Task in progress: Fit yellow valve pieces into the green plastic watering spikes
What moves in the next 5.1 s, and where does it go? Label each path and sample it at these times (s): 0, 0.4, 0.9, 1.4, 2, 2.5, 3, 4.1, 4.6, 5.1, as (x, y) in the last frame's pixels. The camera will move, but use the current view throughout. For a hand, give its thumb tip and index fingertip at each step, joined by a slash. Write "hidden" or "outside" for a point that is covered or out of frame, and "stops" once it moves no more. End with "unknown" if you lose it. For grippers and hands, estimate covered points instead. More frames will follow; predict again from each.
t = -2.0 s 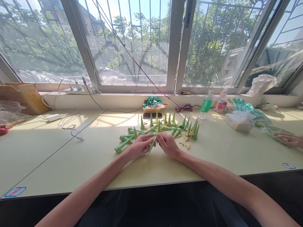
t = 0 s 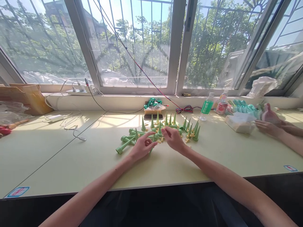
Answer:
small yellow valve piece: hidden hidden hidden hidden hidden hidden (163, 125) (166, 123) (155, 141) (158, 137)
left hand: (158, 143)/(157, 135) (156, 143)/(154, 143) (154, 139)/(150, 142) (150, 138)/(153, 137) (148, 138)/(153, 138) (149, 138)/(153, 139) (150, 138)/(153, 140) (150, 138)/(153, 140) (151, 139)/(153, 139) (152, 140)/(154, 140)
right hand: (162, 130)/(166, 137) (171, 129)/(172, 133) (184, 135)/(181, 139) (172, 130)/(169, 130) (167, 126)/(163, 126) (167, 128)/(164, 129) (165, 128)/(164, 129) (166, 124)/(166, 126) (157, 143)/(153, 143) (158, 138)/(159, 138)

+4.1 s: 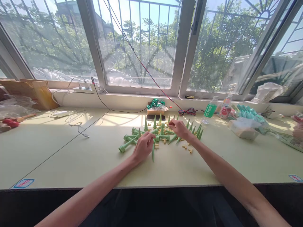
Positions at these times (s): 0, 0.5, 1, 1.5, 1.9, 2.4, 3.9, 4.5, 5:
small yellow valve piece: (169, 124) (158, 142) (161, 138) (163, 137) (162, 137) (162, 137) (159, 141) stops
left hand: (152, 139)/(156, 140) (154, 139)/(156, 139) (155, 140)/(156, 140) (155, 136)/(156, 137) (157, 135)/(155, 138) (158, 136)/(156, 139) (158, 139)/(158, 139) (160, 143)/(159, 138) (159, 144)/(159, 138)
right hand: (169, 126)/(169, 127) (159, 144)/(155, 144) (161, 139)/(161, 139) (162, 137)/(162, 137) (162, 137)/(163, 139) (162, 138)/(163, 139) (159, 141)/(162, 144) stops

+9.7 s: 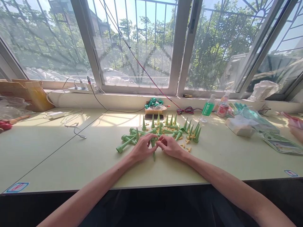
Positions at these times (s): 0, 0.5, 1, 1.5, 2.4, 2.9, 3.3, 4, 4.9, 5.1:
right hand: (156, 143)/(159, 144) (157, 141)/(162, 147) (158, 141)/(163, 148) (158, 142)/(159, 143) (159, 143)/(164, 149) (159, 141)/(160, 144) (158, 142)/(159, 144) (159, 138)/(163, 146) stops

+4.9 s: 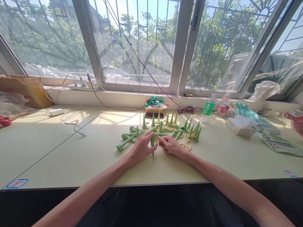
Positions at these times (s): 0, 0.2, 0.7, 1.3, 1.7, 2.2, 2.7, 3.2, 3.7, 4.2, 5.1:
green plastic watering spike: (153, 148) (153, 147) (153, 148) (153, 148) (155, 146) (157, 141) (156, 141) (156, 144) (156, 144) (139, 112) (138, 124)
left hand: (156, 143)/(159, 137) (156, 143)/(158, 137) (156, 144)/(158, 138) (156, 144)/(158, 138) (158, 143)/(159, 138) (154, 139)/(160, 135) (158, 143)/(160, 141) (158, 146)/(162, 144) (158, 145)/(161, 142) (142, 112)/(142, 113) (135, 124)/(138, 120)
right hand: (158, 137)/(162, 146) (158, 137)/(161, 145) (158, 139)/(162, 147) (158, 139)/(163, 146) (159, 137)/(165, 146) (162, 132)/(165, 143) (160, 134)/(167, 145) (160, 136)/(168, 142) (161, 132)/(168, 145) (159, 136)/(164, 149) (158, 140)/(165, 150)

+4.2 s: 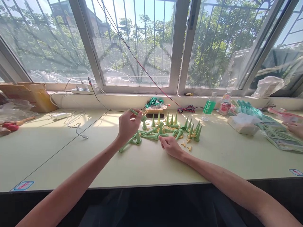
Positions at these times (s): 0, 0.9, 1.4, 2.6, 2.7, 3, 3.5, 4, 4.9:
green plastic watering spike: (136, 114) (138, 125) stops
green plastic watering spike: hidden hidden hidden (158, 132) (157, 134) (158, 139) (158, 143) (156, 140) (155, 140)
left hand: (141, 113)/(141, 115) (136, 125)/(138, 122) (136, 130)/(135, 130) (159, 137)/(156, 136) (159, 140)/(154, 140) (161, 147)/(154, 144) (159, 144)/(155, 145) (156, 144)/(154, 144) (156, 143)/(151, 146)
right hand: (159, 136)/(165, 149) (158, 141)/(165, 150) (158, 142)/(165, 150) (161, 137)/(161, 139) (162, 136)/(161, 137) (159, 137)/(160, 139) (159, 141)/(157, 142) (160, 138)/(161, 145) (159, 146)/(162, 151)

